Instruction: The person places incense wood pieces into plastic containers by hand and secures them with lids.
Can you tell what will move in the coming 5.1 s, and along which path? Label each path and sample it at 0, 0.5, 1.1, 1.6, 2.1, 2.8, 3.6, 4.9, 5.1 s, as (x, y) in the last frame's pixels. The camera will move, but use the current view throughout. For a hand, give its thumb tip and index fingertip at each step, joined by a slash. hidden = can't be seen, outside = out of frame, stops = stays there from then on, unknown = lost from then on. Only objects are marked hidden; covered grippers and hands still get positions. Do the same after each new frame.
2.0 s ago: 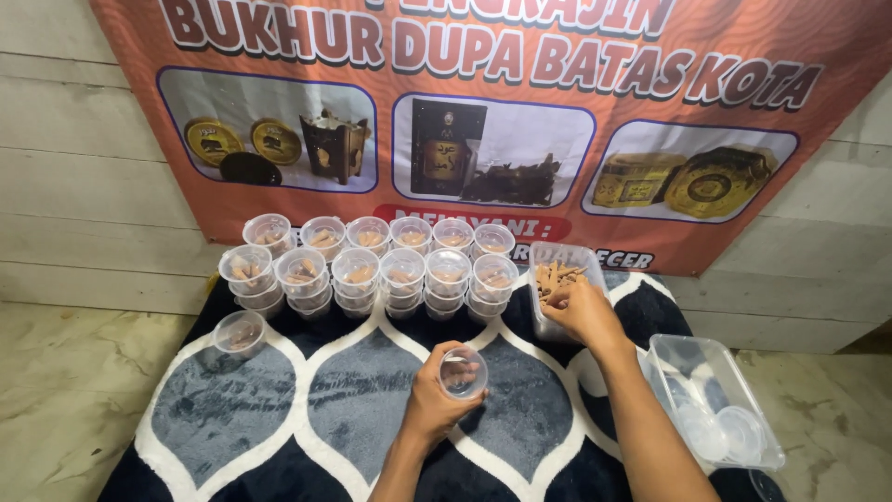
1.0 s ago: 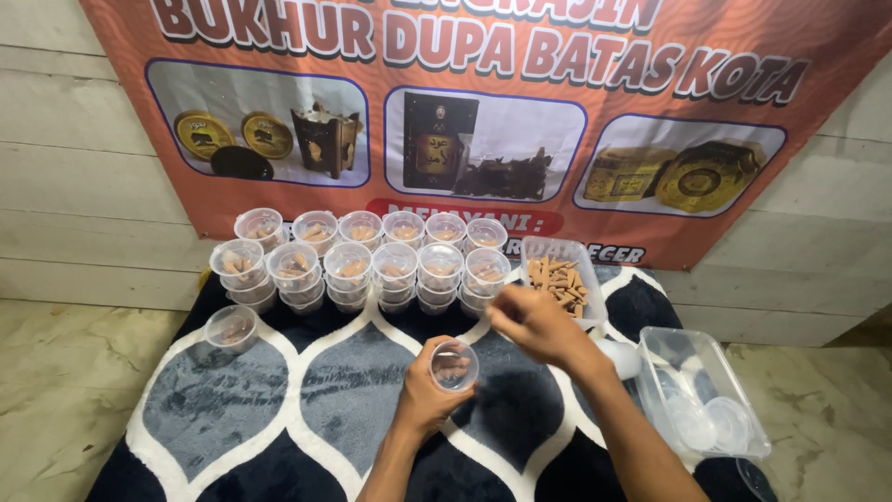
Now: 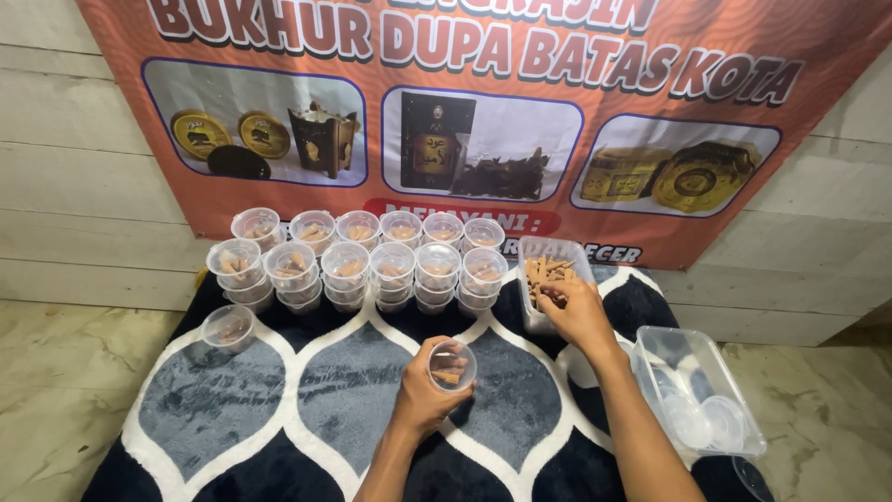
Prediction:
brown incense piece: hidden (540, 282) (440, 365) hidden hidden hidden hidden hidden hidden
brown incense piece: hidden hidden hidden hidden (539, 286) (463, 338) hidden hidden hidden
right hand: (542, 297)/(538, 287) (541, 282)/(536, 280) (438, 372)/(442, 371) (503, 298)/(501, 297) (533, 289)/(545, 296) (468, 338)/(466, 328) (490, 309)/(491, 310) (471, 367)/(466, 357) (455, 384)/(451, 377)

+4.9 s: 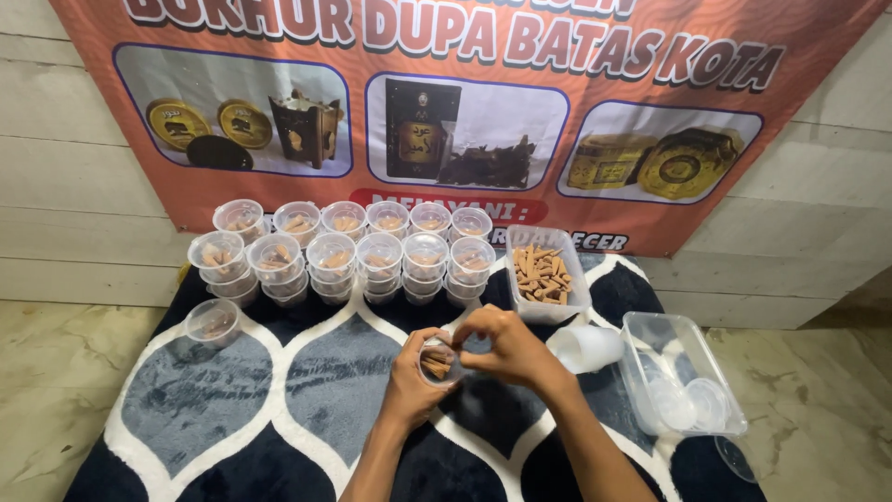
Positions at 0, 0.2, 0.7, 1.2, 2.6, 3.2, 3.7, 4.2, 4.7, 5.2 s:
clear round lid: hidden hidden hidden hidden hidden hidden (665, 359) (521, 332) (437, 357) (432, 354)
brown incense piece: hidden hidden hidden (531, 275) (431, 361) hidden hidden hidden hidden hidden
left hand: (466, 377)/(449, 338) (465, 379)/(448, 339) (466, 382)/(449, 339) (466, 382)/(450, 340) (451, 372)/(446, 338) (465, 383)/(448, 340) (464, 382)/(447, 340) (452, 369)/(423, 322) (416, 349)/(436, 343) (407, 342)/(431, 338)
right hand: (461, 356)/(456, 347) (444, 373)/(440, 367) (491, 296)/(488, 289) (535, 282)/(535, 294) (439, 365)/(438, 348) (669, 371)/(667, 354) (657, 360)/(649, 349) (534, 319)/(534, 308) (447, 344)/(446, 338) (429, 388)/(439, 343)

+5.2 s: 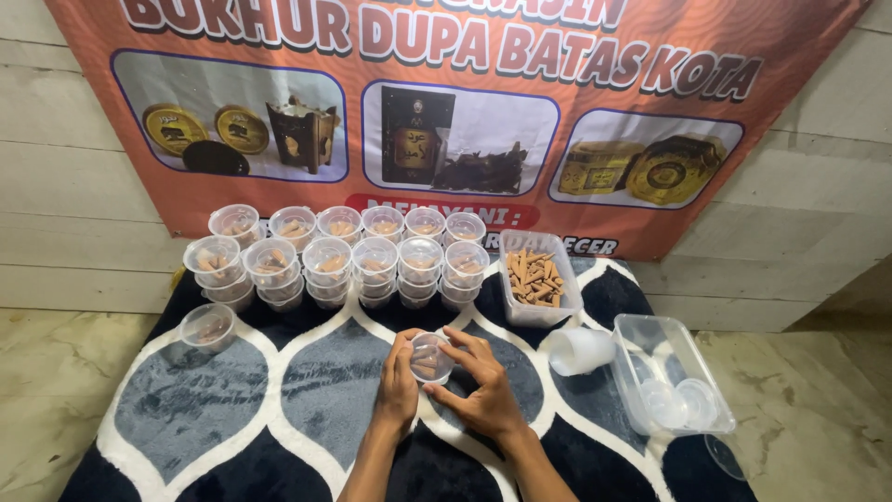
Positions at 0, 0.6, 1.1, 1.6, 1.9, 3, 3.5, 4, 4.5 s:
clear plastic cup: (431, 361) (419, 381) (408, 388) (424, 369) (428, 362) (440, 369) (433, 368) (425, 362) (426, 373)
clear round lid: (429, 357) (419, 377) (407, 381) (424, 362) (428, 357) (441, 364) (433, 362) (425, 358) (426, 369)
left hand: (405, 345)/(428, 341) (361, 337)/(415, 368) (346, 329)/(435, 393) (415, 345)/(446, 344) (419, 356)/(433, 328) (423, 355)/(436, 332) (426, 351)/(433, 336) (415, 344)/(422, 335) (416, 341)/(430, 341)
right hand: (426, 390)/(436, 345) (439, 399)/(425, 367) (444, 401)/(419, 380) (448, 375)/(428, 355) (425, 381)/(432, 342) (438, 364)/(436, 345) (440, 361)/(445, 345) (439, 367)/(437, 350) (431, 376)/(425, 349)

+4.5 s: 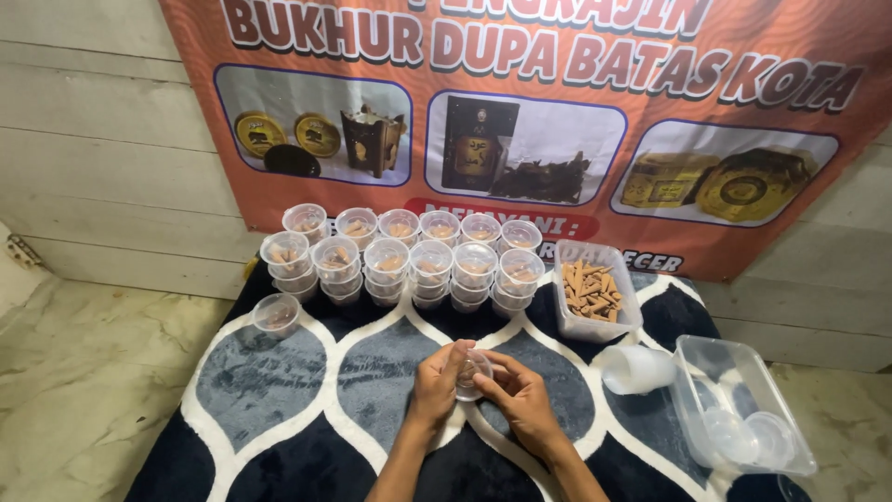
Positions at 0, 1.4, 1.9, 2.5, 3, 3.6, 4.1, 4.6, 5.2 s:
right hand: (476, 380)/(472, 353) (471, 392)/(487, 354) (479, 377)/(477, 352) (476, 379)/(476, 354) (481, 375)/(473, 350) (477, 377)/(469, 349) (485, 375)/(480, 357) (470, 391)/(491, 363) (476, 378)/(471, 356)

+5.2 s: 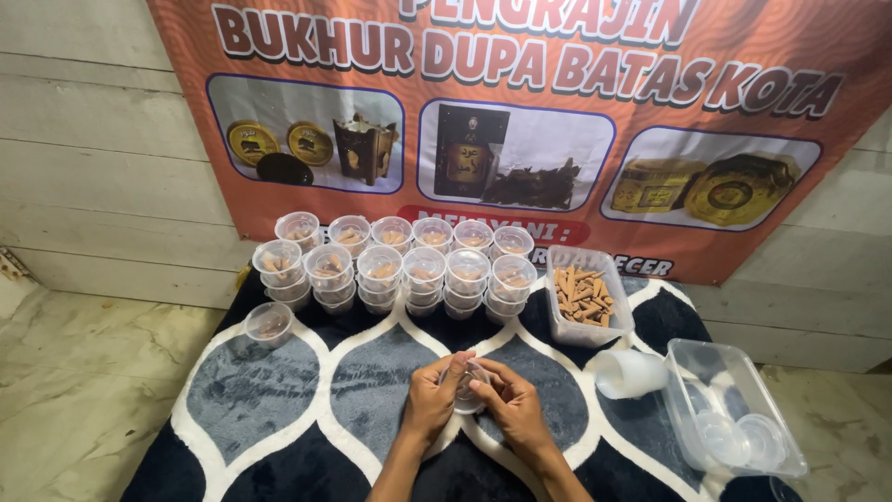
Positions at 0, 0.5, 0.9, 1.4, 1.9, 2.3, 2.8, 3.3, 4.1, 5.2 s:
clear plastic cup: (467, 388) (467, 379) (351, 343) (316, 333) stops
clear round lid: (467, 383) (467, 372) (352, 338) (316, 326) stops
clear plastic cup: hidden hidden hidden hidden hidden hidden hidden (595, 375) (597, 373) (532, 366)
left hand: (463, 355)/(477, 354) (478, 403)/(460, 357) (374, 350)/(329, 341) (337, 339)/(294, 335) (465, 396)/(448, 397) (460, 394)/(448, 397) (464, 389)/(452, 396) (615, 421)/(606, 362) (615, 389)/(596, 413) (542, 365)/(535, 375)
right hand: (472, 383)/(467, 361) (481, 372)/(475, 361) (485, 370)/(488, 362) (484, 370)/(487, 364) (502, 376)/(521, 391) (495, 382)/(518, 396) (599, 344)/(603, 342) (623, 359)/(613, 354) (624, 364)/(606, 357) (610, 365)/(604, 352)

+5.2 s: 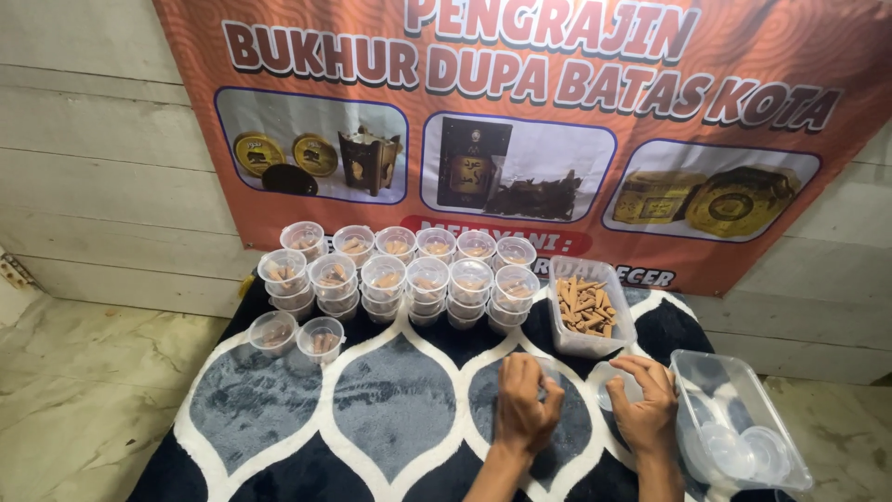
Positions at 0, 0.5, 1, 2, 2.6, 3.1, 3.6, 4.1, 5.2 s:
clear plastic cup: (538, 379) (509, 369) (495, 373) (490, 373) (483, 375) stops
brown incense piece: hidden hidden hidden hidden (577, 310) (481, 367) (477, 383) (477, 385) hidden
brown incense piece: hidden hidden hidden hidden hidden hidden hidden (571, 311) (475, 374)
left hand: (548, 378)/(541, 389) (521, 380)/(502, 381) (517, 391)/(478, 340) (518, 393)/(495, 349) (510, 388)/(487, 355) (501, 382)/(487, 354) (509, 383)/(490, 356) (509, 388)/(492, 359) (502, 388)/(489, 356)
right hand: (616, 379)/(610, 365) (582, 374)/(587, 362) (577, 359)/(574, 340) (567, 312)/(570, 309) (581, 318)/(589, 323) (490, 378)/(491, 372) (503, 371)/(496, 363) (572, 323)/(566, 322) (483, 386)/(481, 378)

